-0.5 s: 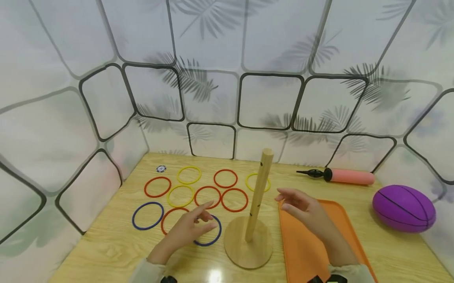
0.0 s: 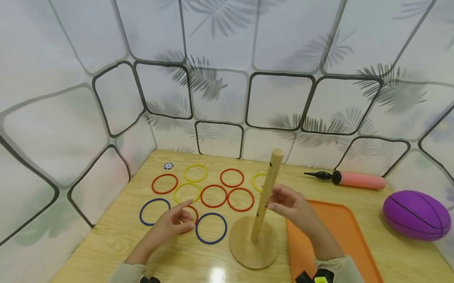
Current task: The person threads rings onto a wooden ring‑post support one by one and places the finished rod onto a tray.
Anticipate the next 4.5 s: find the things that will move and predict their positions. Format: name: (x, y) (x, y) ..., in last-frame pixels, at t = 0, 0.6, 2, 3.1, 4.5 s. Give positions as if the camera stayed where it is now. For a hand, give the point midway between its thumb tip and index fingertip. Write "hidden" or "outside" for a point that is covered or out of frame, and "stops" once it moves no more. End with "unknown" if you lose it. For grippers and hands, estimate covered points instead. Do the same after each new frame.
left hand: (194, 211) (158, 207) (144, 206) (142, 208) (147, 199)
right hand: (266, 198) (260, 199) (260, 200) (260, 201) (259, 206)

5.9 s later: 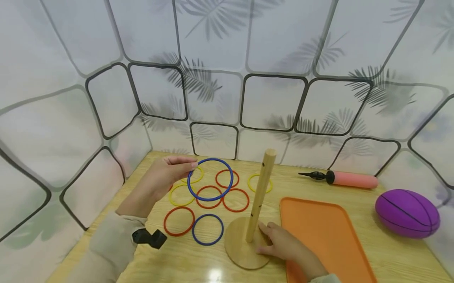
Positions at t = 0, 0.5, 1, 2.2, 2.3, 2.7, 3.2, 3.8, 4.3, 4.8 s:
blue plastic ring: (211, 179) (235, 159) (256, 153) (260, 173) (260, 174) (257, 188) (249, 210) (246, 229) (243, 239) (241, 244)
left hand: (197, 163) (219, 141) (239, 133) (246, 152) (246, 153) (244, 167) (239, 191) (238, 209) (237, 219) (236, 221)

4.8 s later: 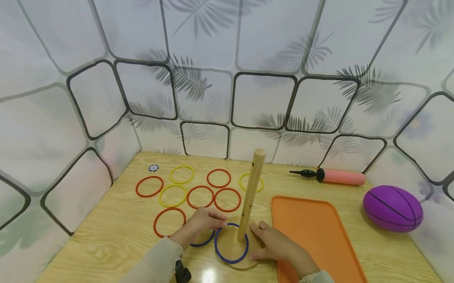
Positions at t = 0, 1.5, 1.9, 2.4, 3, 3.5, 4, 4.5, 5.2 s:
left hand: (227, 221) (176, 204) (154, 192) (151, 193) (154, 192) (156, 195) (156, 195) (153, 190) (149, 180)

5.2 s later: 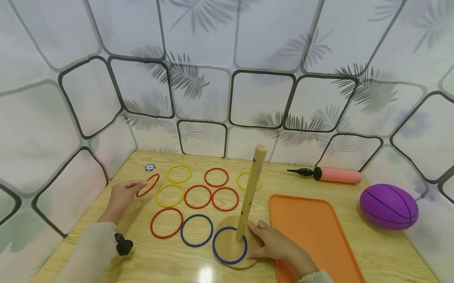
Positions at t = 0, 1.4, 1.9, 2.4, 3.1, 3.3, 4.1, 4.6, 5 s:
red plastic ring: (148, 186) (198, 158) (230, 136) (253, 149) (251, 178) (247, 188) (238, 232) (237, 238) (235, 239)
left hand: (146, 180) (188, 144) (218, 121) (241, 131) (240, 159) (238, 170) (232, 213) (231, 219) (230, 220)

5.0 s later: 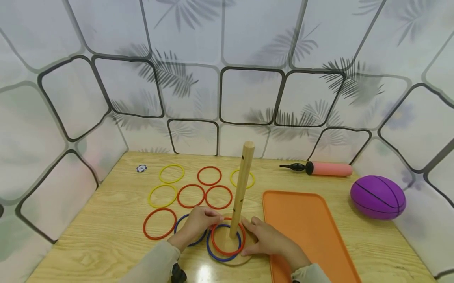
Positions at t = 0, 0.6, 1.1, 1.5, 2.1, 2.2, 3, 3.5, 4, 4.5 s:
red plastic ring: (160, 224) (160, 224) (160, 224) (160, 224) (160, 224) (160, 224) (157, 227) (156, 225) (152, 219) (155, 205)
left hand: (223, 218) (220, 211) (201, 211) (169, 206) (147, 210) (148, 211) (149, 214) (149, 215) (145, 210) (149, 197)

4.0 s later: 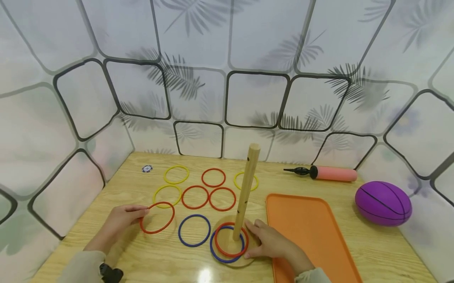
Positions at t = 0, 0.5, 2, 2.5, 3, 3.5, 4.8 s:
red plastic ring: (157, 218) (161, 204) (222, 151) (243, 154) (249, 164) (248, 190) (234, 233)
left hand: (151, 210) (155, 197) (210, 137) (231, 136) (238, 149) (238, 174) (227, 218)

